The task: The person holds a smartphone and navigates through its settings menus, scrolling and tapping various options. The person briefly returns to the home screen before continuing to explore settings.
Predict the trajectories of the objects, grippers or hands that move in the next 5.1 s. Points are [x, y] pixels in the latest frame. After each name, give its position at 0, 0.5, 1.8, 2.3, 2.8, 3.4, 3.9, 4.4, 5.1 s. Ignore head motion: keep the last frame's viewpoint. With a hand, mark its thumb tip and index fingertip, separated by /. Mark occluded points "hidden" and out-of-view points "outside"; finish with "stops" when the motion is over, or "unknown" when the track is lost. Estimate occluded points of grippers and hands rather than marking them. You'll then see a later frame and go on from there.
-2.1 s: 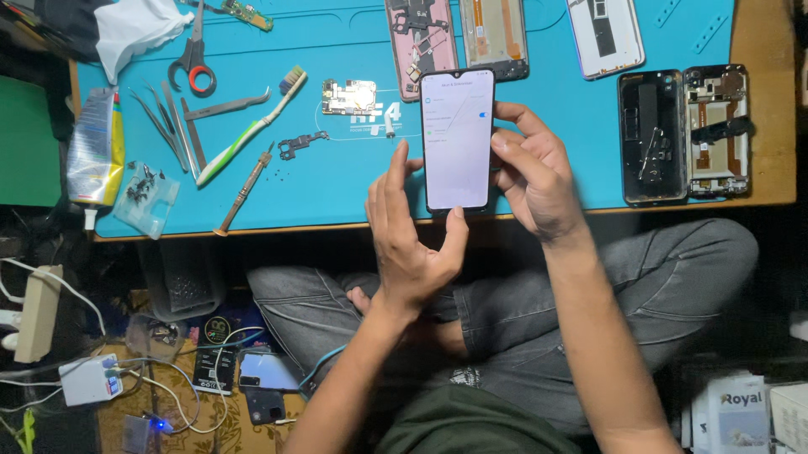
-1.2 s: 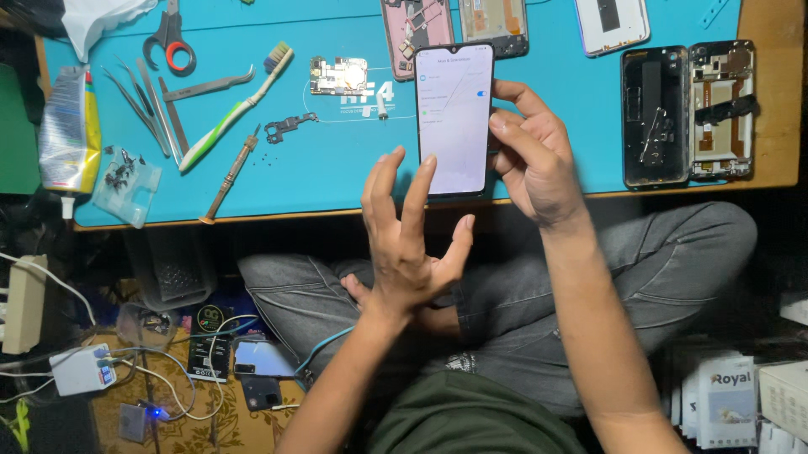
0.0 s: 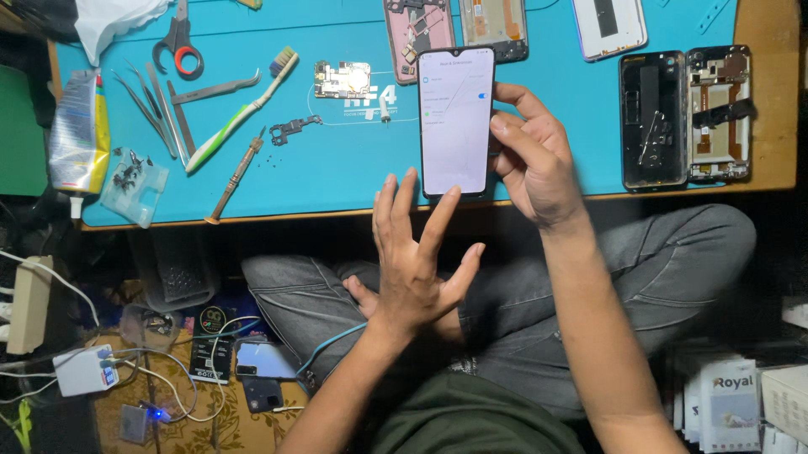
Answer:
left hand: [478, 243]/[455, 193] [479, 242]/[447, 187] [492, 246]/[477, 192] [478, 221]/[426, 161] [413, 119]/[425, 94] [426, 123]/[432, 113] [424, 123]/[433, 117] [432, 159]/[430, 99] [427, 141]/[430, 106]

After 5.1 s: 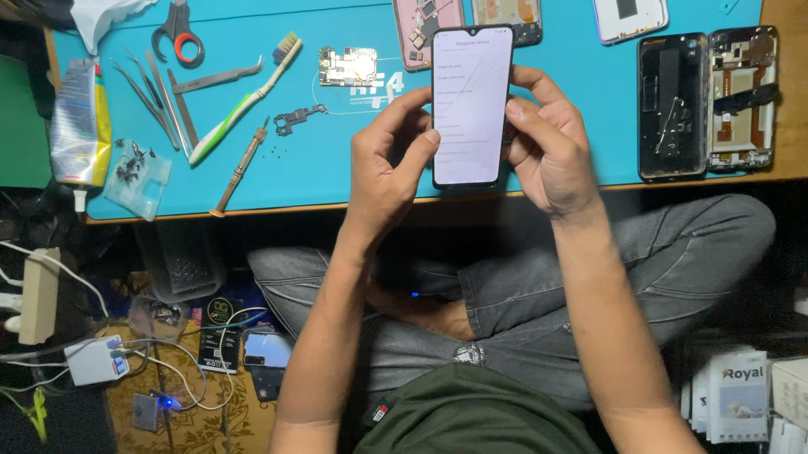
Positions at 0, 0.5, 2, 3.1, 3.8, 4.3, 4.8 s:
left hand: [436, 131]/[439, 94] [435, 150]/[438, 79] outside [419, 121]/[429, 93] [408, 108]/[413, 85] [431, 130]/[410, 72] [421, 139]/[418, 93]
right hand: [512, 105]/[503, 78] [513, 103]/[505, 74] [505, 107]/[498, 76] [500, 101]/[489, 72] [498, 103]/[486, 77] [505, 97]/[493, 67] [505, 95]/[496, 66]

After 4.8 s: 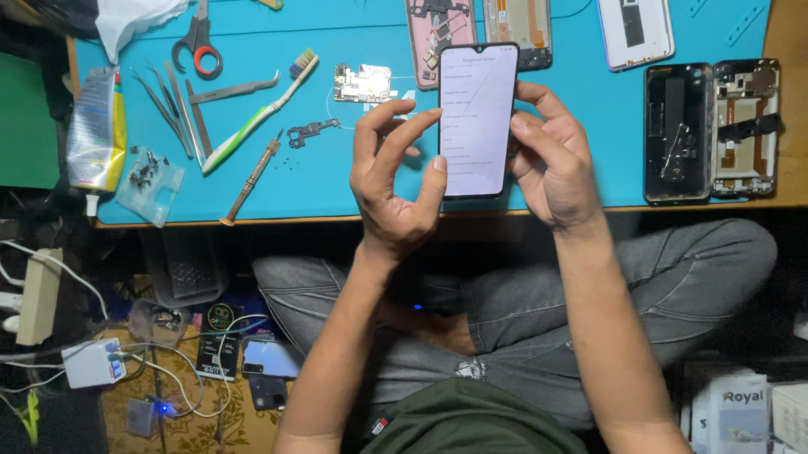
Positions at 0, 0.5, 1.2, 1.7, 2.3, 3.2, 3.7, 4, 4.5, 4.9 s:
left hand: [436, 161]/[435, 118] [432, 162]/[416, 105] [427, 143]/[411, 99] [462, 184]/[421, 83] [447, 149]/[417, 85] [451, 171]/[432, 93] [450, 169]/[433, 90] [449, 168]/[432, 89] [445, 167]/[426, 88] [429, 132]/[435, 95]

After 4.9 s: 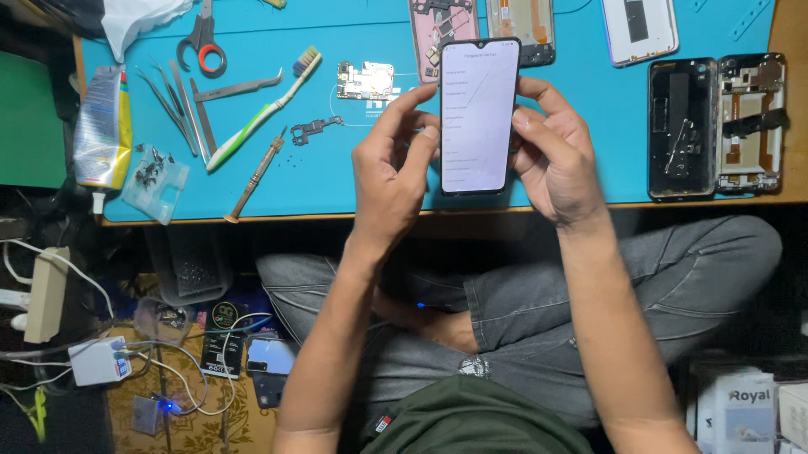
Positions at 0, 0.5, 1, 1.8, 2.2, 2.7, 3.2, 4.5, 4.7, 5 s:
left hand: [432, 127]/[437, 91] [442, 160]/[449, 123] [443, 150]/[448, 145] [443, 159]/[449, 137] [442, 159]/[450, 137] [442, 162]/[450, 135] [442, 144]/[448, 140] [449, 163]/[451, 132] [451, 150]/[448, 132] [455, 170]/[449, 120]
right hand: [518, 115]/[510, 88] [520, 113]/[513, 85] [515, 120]/[505, 94] [510, 135]/[508, 89] [508, 137]/[506, 89] [509, 132]/[507, 89] [509, 132]/[507, 90] [510, 127]/[510, 89] [509, 127]/[506, 89] [516, 122]/[511, 88]

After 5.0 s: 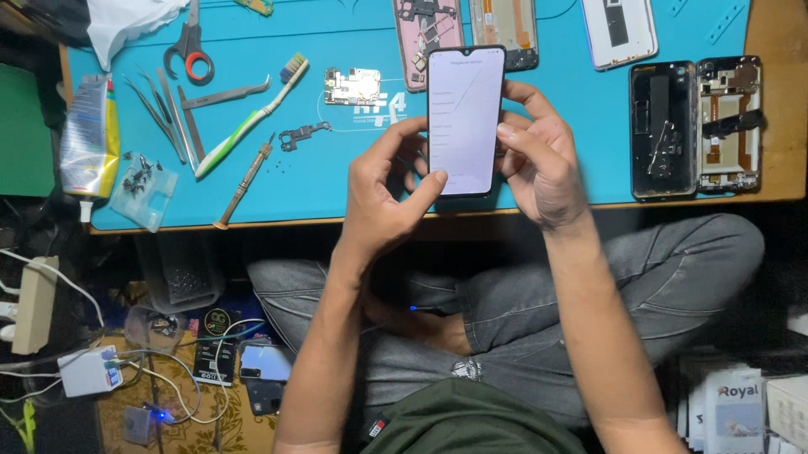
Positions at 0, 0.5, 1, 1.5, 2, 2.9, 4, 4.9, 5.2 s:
left hand: [442, 174]/[435, 125] [434, 164]/[430, 123] [441, 214]/[449, 167] [433, 187]/[413, 119] [446, 234]/[450, 196] [457, 231]/[433, 171] [457, 223]/[422, 163] stops

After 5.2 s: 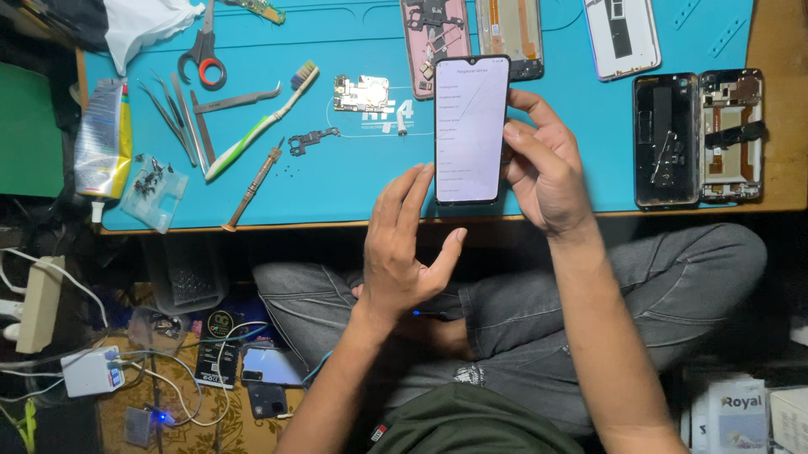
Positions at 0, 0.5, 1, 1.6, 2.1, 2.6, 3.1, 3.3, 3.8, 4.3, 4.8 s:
left hand: [464, 228]/[431, 169] [463, 228]/[430, 169] [462, 228]/[431, 168] [462, 230]/[430, 168] [455, 226]/[426, 164] [463, 224]/[450, 167] [461, 209]/[422, 140] [464, 224]/[427, 158] [478, 238]/[443, 176] [479, 233]/[442, 172] [474, 215]/[463, 171]

